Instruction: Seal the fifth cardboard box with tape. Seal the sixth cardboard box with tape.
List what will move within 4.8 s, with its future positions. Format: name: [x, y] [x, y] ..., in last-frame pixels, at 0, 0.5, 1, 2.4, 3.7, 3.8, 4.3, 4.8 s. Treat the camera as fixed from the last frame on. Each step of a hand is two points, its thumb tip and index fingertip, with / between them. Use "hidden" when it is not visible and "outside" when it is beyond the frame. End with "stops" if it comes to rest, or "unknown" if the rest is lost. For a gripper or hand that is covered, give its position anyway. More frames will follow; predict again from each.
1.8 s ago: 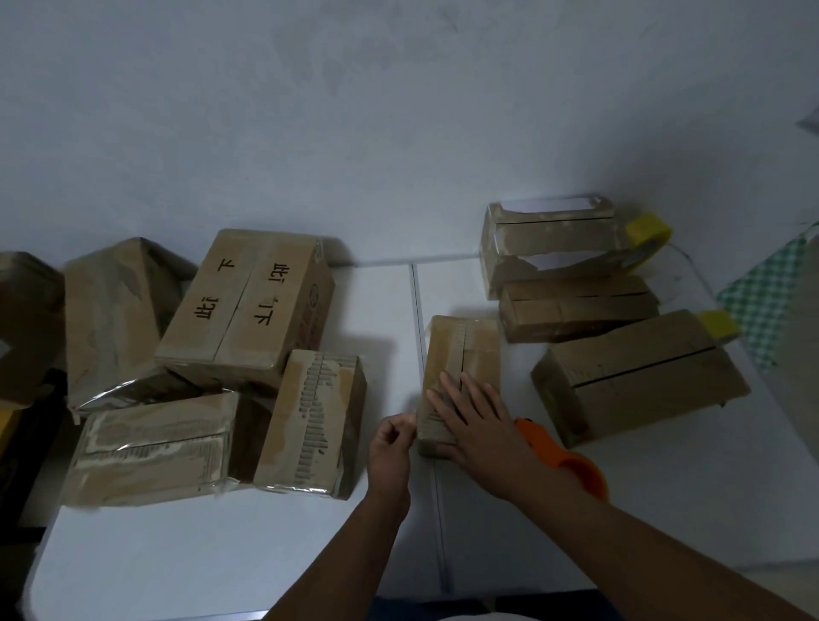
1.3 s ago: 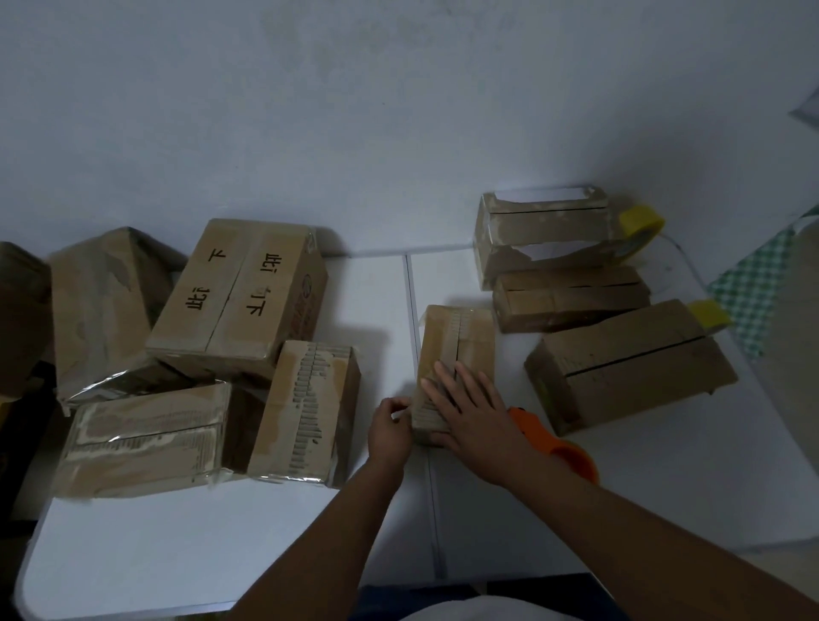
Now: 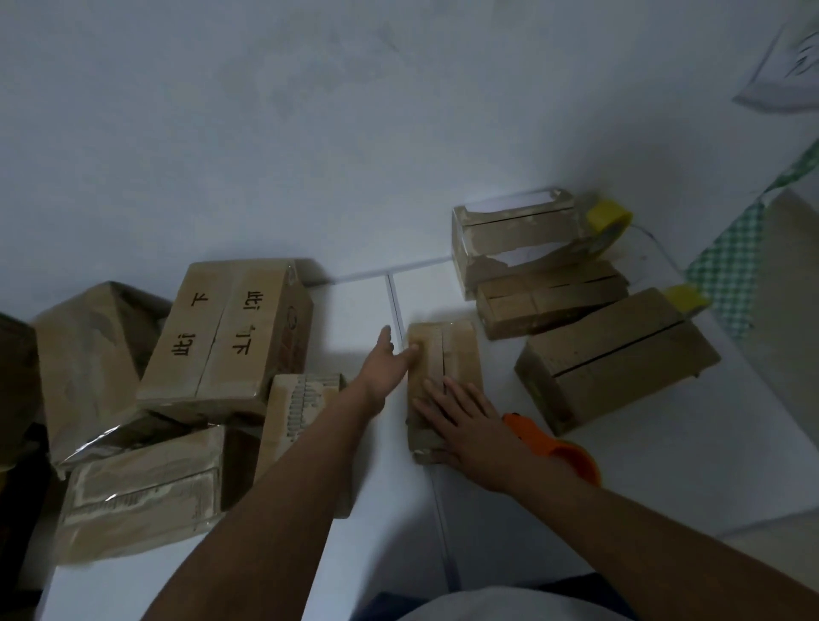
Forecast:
small narrow taped cardboard box: [444, 387] [417, 355] [396, 326] [334, 297] stops
plain brown oblong cardboard box: [617, 359] [617, 359] [617, 359] [617, 359] [558, 411] [562, 408] [569, 408] [569, 408]
orange and blue tape dispenser: [553, 452] [553, 452] [553, 452] [581, 425] [581, 378] [579, 383] [587, 386] [589, 385]
left hand: [418, 348]/[405, 335] [386, 352]/[396, 335] [422, 376]/[439, 331] [461, 388]/[457, 366] [518, 424]/[531, 381] [526, 401]/[537, 377] [508, 352]/[522, 368] [512, 362]/[516, 367]
right hand: [431, 450]/[426, 402] [417, 419]/[400, 368] [459, 331]/[453, 314] [609, 384]/[602, 401] [582, 354]/[598, 381] [581, 361]/[595, 384] [590, 365]/[598, 386] [579, 363]/[598, 379]

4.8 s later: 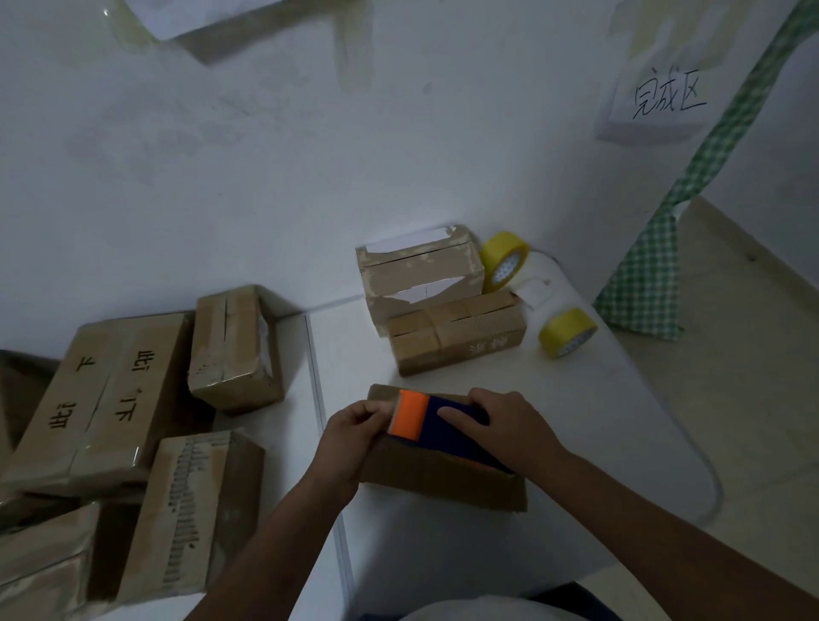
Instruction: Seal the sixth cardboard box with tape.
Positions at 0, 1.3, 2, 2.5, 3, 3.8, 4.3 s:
plain brown oblong cardboard box: [444, 451] [440, 448] [444, 448] [413, 446] [408, 440] [353, 407] [352, 407]
orange and blue tape dispenser: [450, 429] [457, 431] [457, 433] [422, 435] [512, 453] [431, 448] [429, 454]
left hand: [389, 408]/[396, 412] [360, 426]/[363, 434] [372, 408]/[366, 400] [351, 402]/[347, 389] [346, 399]/[345, 392] [350, 416]/[336, 380] [359, 420]/[343, 382]
right hand: [442, 408]/[470, 418] [435, 407]/[471, 411] [433, 408]/[469, 409] [399, 411]/[441, 415] [493, 430]/[534, 444] [416, 424]/[457, 445] [420, 433]/[456, 456]

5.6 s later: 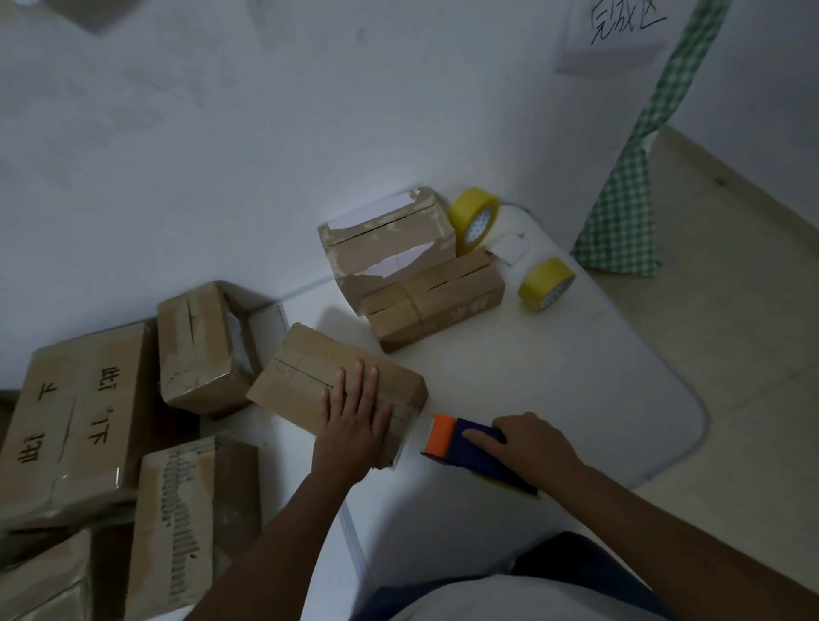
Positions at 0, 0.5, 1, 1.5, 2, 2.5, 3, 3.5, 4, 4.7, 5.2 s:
orange and blue tape dispenser: [477, 451] [463, 442] [483, 396] [473, 410] [473, 410] [471, 405] [446, 410] [452, 406] [445, 410] [464, 398] [452, 394]
left hand: [372, 469]/[383, 401] [408, 415]/[394, 383] [370, 456]/[362, 397] [346, 465]/[334, 407] [316, 472]/[322, 413] [332, 463]/[320, 408] [363, 406]/[369, 396] [390, 393]/[404, 400] [382, 399]/[394, 401] [291, 450]/[296, 447] [298, 449]/[299, 451]
right hand: [467, 430]/[506, 450] [450, 422]/[469, 421] [481, 421]/[471, 385] [396, 455]/[373, 463] [429, 432]/[417, 427] [466, 421]/[477, 427] [453, 386]/[470, 411] [455, 379]/[481, 404] [436, 382]/[467, 396] [439, 379]/[481, 383] [428, 379]/[469, 378]

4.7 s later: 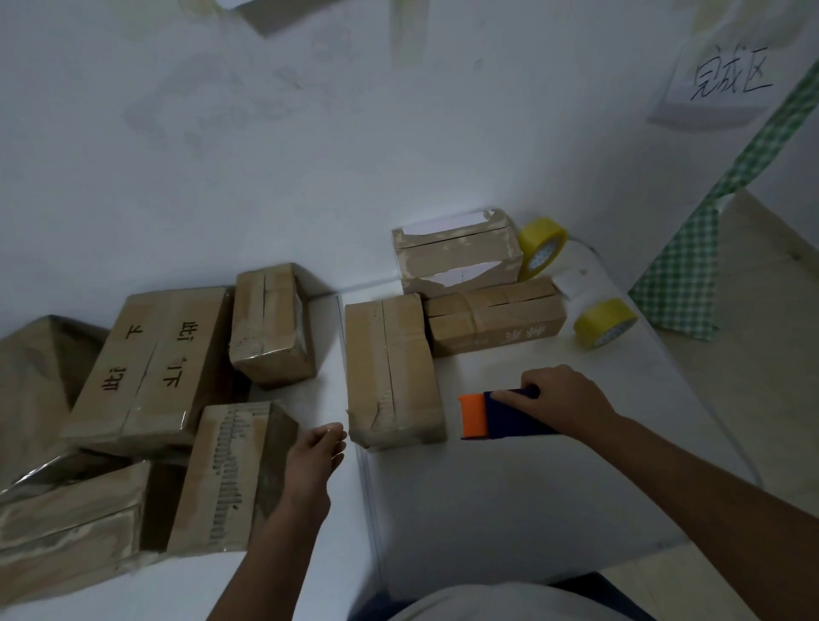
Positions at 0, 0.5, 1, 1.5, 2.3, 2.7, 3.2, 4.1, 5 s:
plain brown oblong cardboard box: [393, 371] [393, 371] [393, 371] [393, 371] [375, 368] [379, 366] [377, 374] stops
orange and blue tape dispenser: [514, 414] [501, 408] [471, 428] [468, 431] [475, 429] [507, 439] [501, 426] [529, 411] [522, 396]
left hand: [338, 430]/[343, 428] [343, 430]/[343, 433] [332, 421]/[318, 421] [304, 423]/[317, 427] [403, 409]/[406, 374] [403, 407]/[406, 377] [426, 423]/[429, 406] [431, 422]/[433, 411] [416, 436]/[414, 395]
right hand: [493, 390]/[532, 403] [481, 389]/[520, 396] [453, 405]/[494, 419] [452, 411]/[492, 423] [460, 408]/[497, 418] [497, 417]/[530, 428] [495, 409]/[517, 409] [525, 395]/[545, 396] [465, 416]/[459, 420]

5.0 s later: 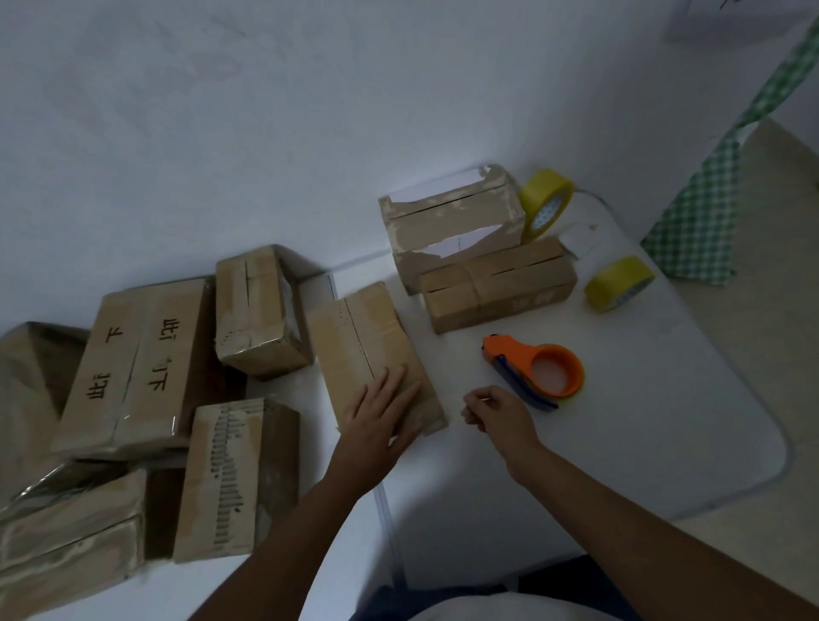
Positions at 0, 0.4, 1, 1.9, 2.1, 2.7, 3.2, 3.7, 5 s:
left hand: [419, 423]/[415, 380] [418, 427]/[412, 383] [430, 428]/[414, 387] [427, 440]/[416, 386] [426, 441]/[415, 386] [425, 451]/[419, 390] [379, 375]/[382, 355] [317, 460]/[344, 457] [339, 445]/[342, 444]
right hand: [470, 397]/[465, 402] [469, 395]/[466, 399] [466, 391]/[465, 398] [436, 387]/[438, 382] [455, 402]/[442, 386] [441, 434]/[445, 416] [447, 415]/[447, 399] [370, 450]/[366, 405] [380, 449]/[368, 403]

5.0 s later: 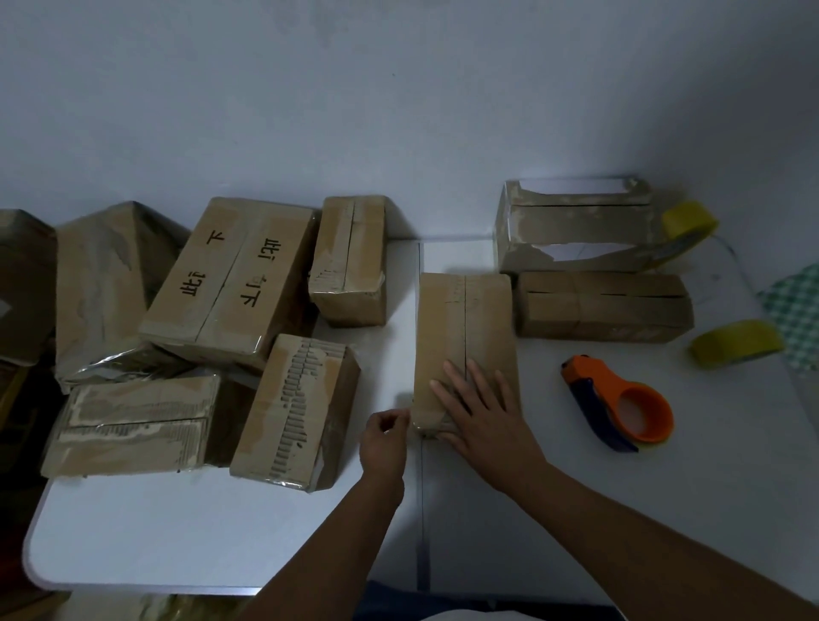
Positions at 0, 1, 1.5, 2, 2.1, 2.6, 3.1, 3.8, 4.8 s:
plain brown oblong cardboard box: [466, 352] [467, 354] [440, 395] [475, 409] [479, 399] [475, 384] [467, 356] [490, 359] [488, 339]
orange and blue tape dispenser: [617, 403] [617, 403] [617, 403] [617, 403] [617, 403] [617, 403] [617, 403] [619, 400] [604, 424]
left hand: [401, 414]/[405, 413] [433, 426]/[413, 395] [486, 411]/[448, 340] [487, 456]/[507, 374] [473, 444]/[510, 375] [495, 449]/[470, 371] [483, 411]/[463, 357] [484, 434]/[492, 384] [529, 374]/[538, 395]
right hand: [446, 432]/[443, 382] [441, 421]/[438, 377] [507, 412]/[516, 379] [562, 408]/[559, 381] [561, 427]/[559, 402] [544, 399]/[564, 363] [538, 388]/[543, 371] [597, 418]/[618, 416] [613, 403]/[620, 417]

